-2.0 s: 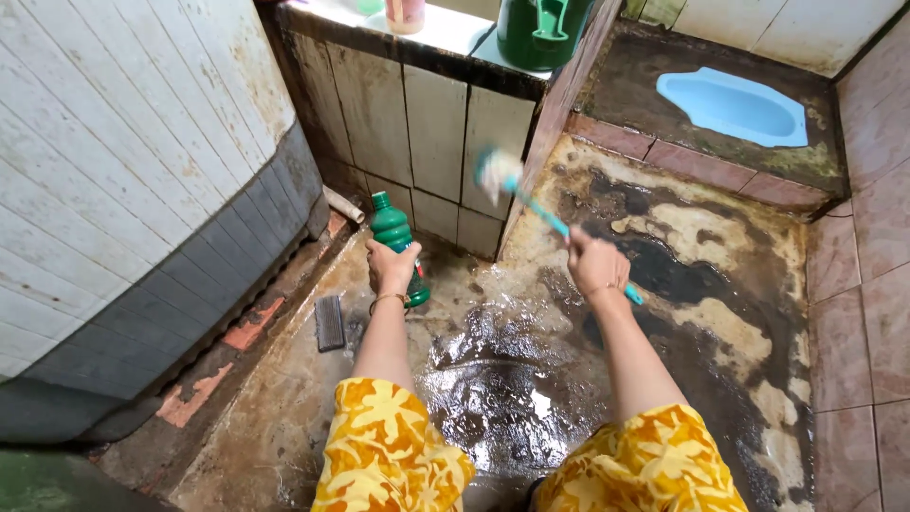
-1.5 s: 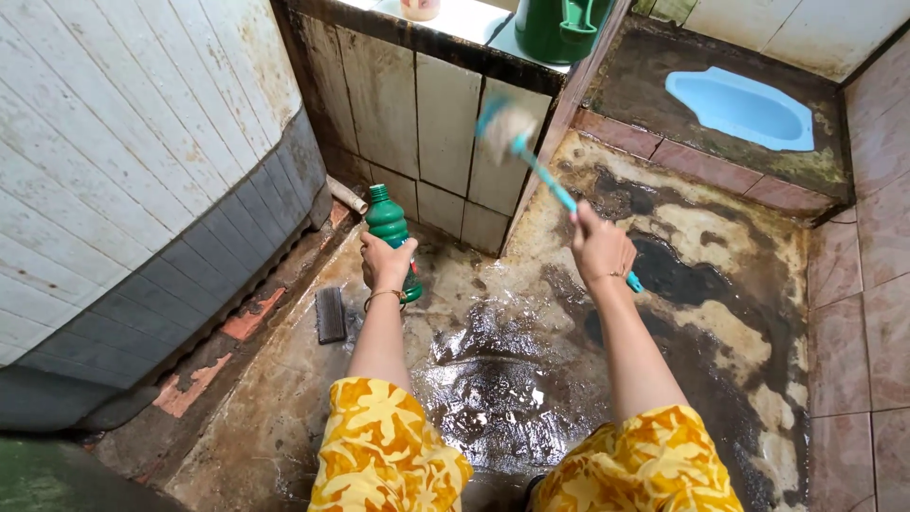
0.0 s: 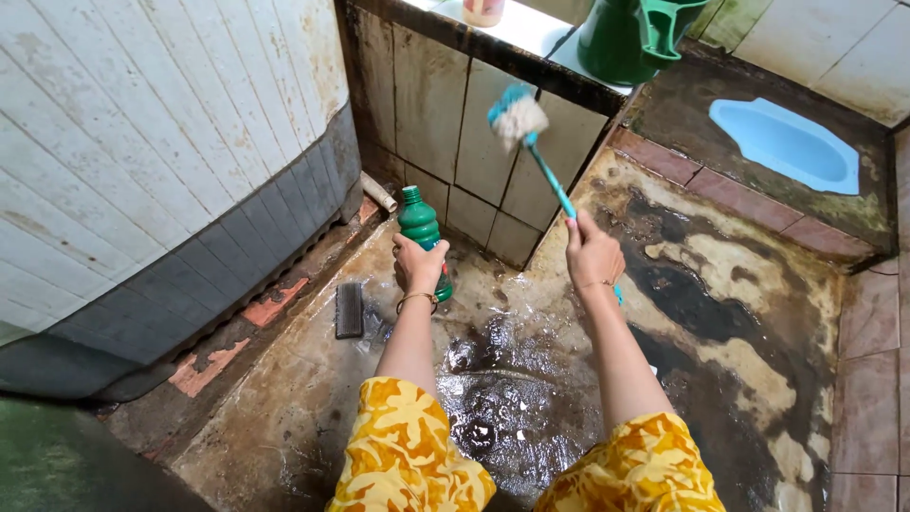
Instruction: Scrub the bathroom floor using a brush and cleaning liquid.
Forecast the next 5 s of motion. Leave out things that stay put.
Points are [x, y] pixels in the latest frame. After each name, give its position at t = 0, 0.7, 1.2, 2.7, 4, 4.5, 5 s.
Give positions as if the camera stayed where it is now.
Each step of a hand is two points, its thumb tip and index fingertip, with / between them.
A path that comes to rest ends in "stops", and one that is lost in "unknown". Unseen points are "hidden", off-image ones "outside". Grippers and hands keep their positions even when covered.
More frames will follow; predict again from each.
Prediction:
green cleaning liquid bottle: [424, 239] [420, 241] [424, 233] [380, 236] [376, 238] [380, 234] [369, 238]
teal long-handled toilet brush: [556, 188] [541, 241] [530, 229] [463, 205] [468, 191] [459, 206] [447, 236]
left hand: [445, 244]/[407, 240] [442, 246]/[404, 241] [451, 236]/[411, 235] [411, 246]/[369, 246] [407, 250]/[365, 249] [409, 247]/[368, 246] [398, 253]/[357, 249]
right hand: [567, 227]/[570, 231] [551, 250]/[555, 254] [541, 245]/[547, 244] [475, 223]/[483, 223] [477, 224]/[476, 228] [470, 228]/[478, 227] [454, 247]/[463, 257]

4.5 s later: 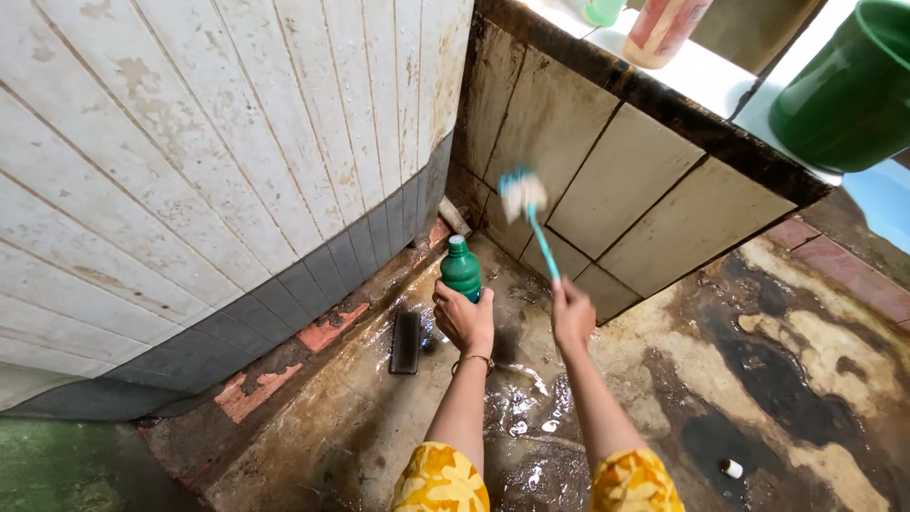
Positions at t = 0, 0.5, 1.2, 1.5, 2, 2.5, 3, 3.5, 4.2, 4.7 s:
green cleaning liquid bottle: [462, 277] [452, 275] [480, 288] [453, 304] [475, 344] [485, 378] stops
teal long-handled toilet brush: [545, 249] [518, 272] [497, 239] [503, 280] [554, 310] [669, 373] [679, 379] [653, 379] [645, 383] [662, 382]
green plastic water dipper: [847, 91] [847, 91] [847, 91] [847, 91] [847, 91] [847, 91] [896, 118] [564, 329] [579, 305] [546, 187]
left hand: [486, 289]/[441, 281] [471, 291]/[428, 280] [485, 301]/[447, 285] [458, 322]/[427, 295] [469, 370]/[466, 324] [526, 240]/[516, 232] [902, 164]/[883, 165] [565, 306]/[558, 299] [595, 307]/[588, 298] [575, 220]/[569, 213]
right hand: [554, 277]/[560, 274] [526, 286]/[531, 296] [507, 259]/[503, 263] [510, 293]/[508, 299] [568, 328]/[567, 337] [678, 404]/[671, 406] [697, 411]/[688, 403] [670, 404]/[669, 403] [667, 412]/[666, 408] [688, 418]/[673, 399]

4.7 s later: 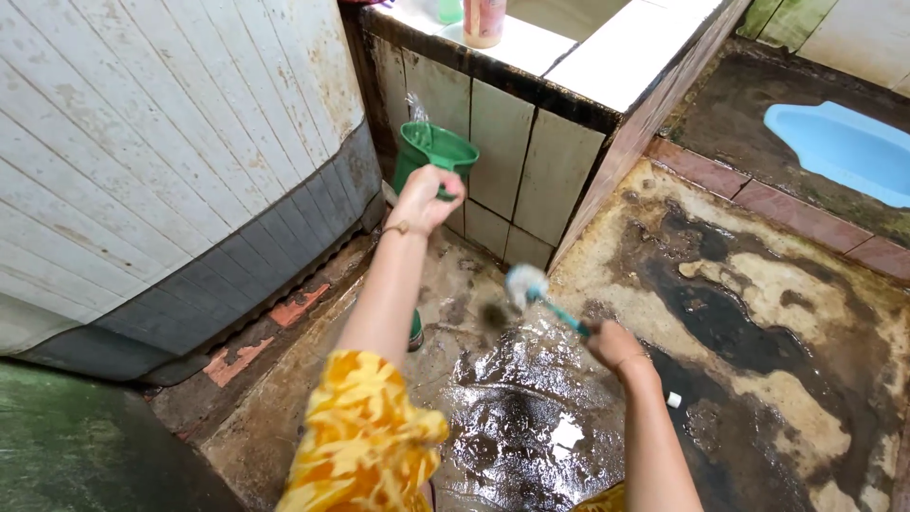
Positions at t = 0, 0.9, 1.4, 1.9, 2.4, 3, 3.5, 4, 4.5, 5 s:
teal long-handled toilet brush: [566, 316] [573, 254] [551, 274] [518, 272] [480, 238] [480, 228] [446, 174] [463, 234] [442, 249] [452, 245]
green plastic water dipper: [434, 159] [374, 187] [345, 211] [338, 196] [333, 193] [340, 188] [337, 185] stops
left hand: [452, 180]/[445, 175] [392, 207]/[385, 204] [356, 234]/[360, 231] [357, 228]/[358, 223] [354, 226]/[351, 224] [359, 227]/[357, 221] [356, 225]/[353, 217] [354, 227]/[352, 220] [352, 229]/[349, 222] [353, 221]/[355, 217]
right hand: [588, 341]/[579, 330] [592, 292]/[585, 274] [575, 287]/[555, 267] [535, 274]/[520, 255] [505, 250]/[493, 232] [502, 248]/[495, 227] [462, 208]/[465, 195] [472, 247]/[478, 244] [444, 254]/[441, 257] [460, 254]/[456, 257]

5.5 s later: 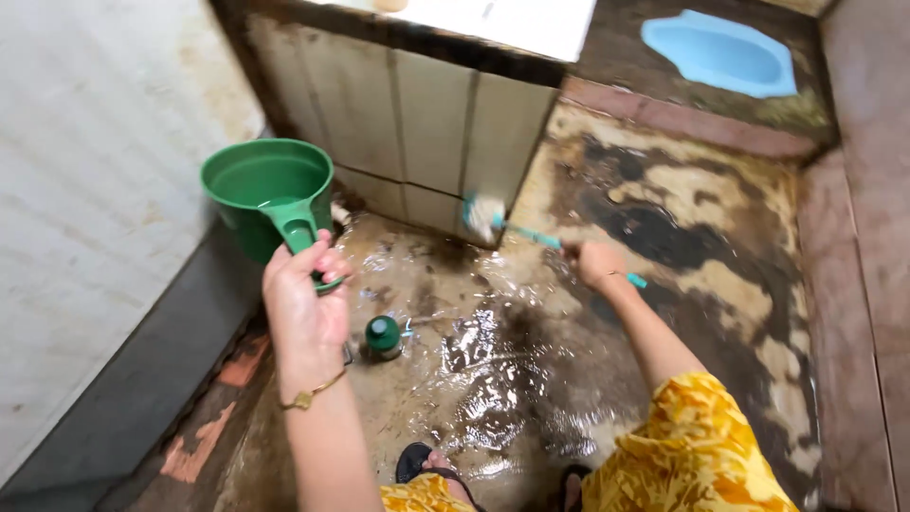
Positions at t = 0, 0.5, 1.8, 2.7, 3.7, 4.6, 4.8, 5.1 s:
teal long-handled toilet brush: [545, 239] [627, 264] [528, 211] [539, 213] [574, 216] [544, 175] [530, 167] [531, 196]
green plastic water dipper: [270, 196] [558, 257] [740, 71] hidden outside outside outside outside
left hand: [322, 241]/[315, 231] [550, 281]/[553, 279] [717, 89]/[700, 102] outside outside outside outside outside
right hand: [568, 255]/[565, 249] [639, 286]/[639, 295] [520, 228]/[515, 232] [533, 228]/[523, 229] [570, 229]/[568, 233] [533, 198]/[533, 192] [518, 203]/[526, 192] [520, 224]/[522, 214]

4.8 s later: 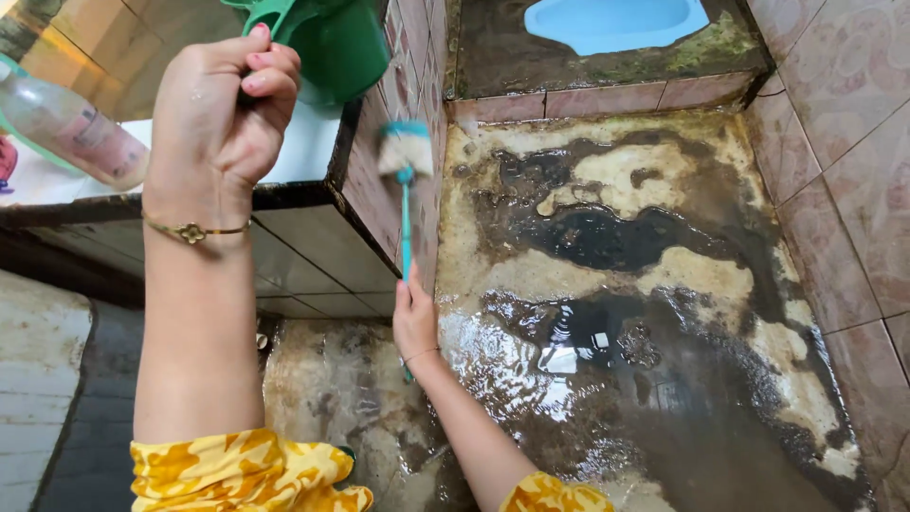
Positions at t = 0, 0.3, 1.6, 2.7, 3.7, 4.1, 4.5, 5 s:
teal long-handled toilet brush: [407, 242] [416, 273] [407, 301] [410, 284] [419, 245] [418, 272] [409, 233] [403, 312]
green plastic water dipper: [324, 46] [267, 99] [268, 132] [513, 221] [464, 190] [501, 210] [474, 202] [453, 177]
left hand: [260, 29]/[256, 38] [232, 129]/[234, 137] [243, 120]/[254, 148] [537, 241]/[533, 250] [492, 211]/[491, 225] [509, 241]/[502, 250] [472, 262]/[465, 259] [414, 216]/[403, 224]
right hand: [405, 285]/[415, 266] [413, 307]/[415, 292] [404, 337]/[408, 329] [417, 326]/[412, 333] [460, 333]/[454, 340] [438, 339]/[434, 344] [414, 328]/[415, 315] [403, 346]/[400, 338]

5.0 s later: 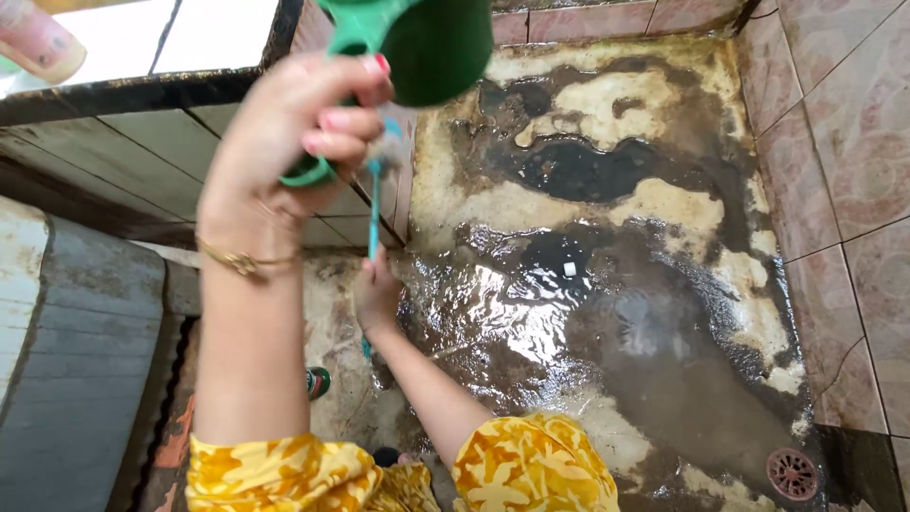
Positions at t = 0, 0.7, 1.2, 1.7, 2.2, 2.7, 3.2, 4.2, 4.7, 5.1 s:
teal long-handled toilet brush: [374, 232] [397, 274] [402, 260] [410, 242] [403, 231] [407, 202] [402, 149] [417, 123] [424, 127] [435, 179]
green plastic water dipper: [419, 46] [254, 5] [233, 25] [230, 2] stops
left hand: [370, 70]/[358, 79] outside outside [274, 143]/[277, 128] [331, 165]/[313, 127] [336, 167]/[314, 130] [337, 159]/[313, 125] [296, 141]/[307, 118] [279, 138]/[302, 117] [277, 137]/[302, 120]
right hand: [373, 265]/[370, 257] [389, 282]/[389, 275] [398, 279]/[397, 277] [409, 268]/[412, 256] [403, 273]/[411, 251] [408, 239]/[414, 226] [403, 189]/[403, 187] [417, 157]/[416, 159] [423, 163]/[419, 160] [434, 190]/[435, 193]

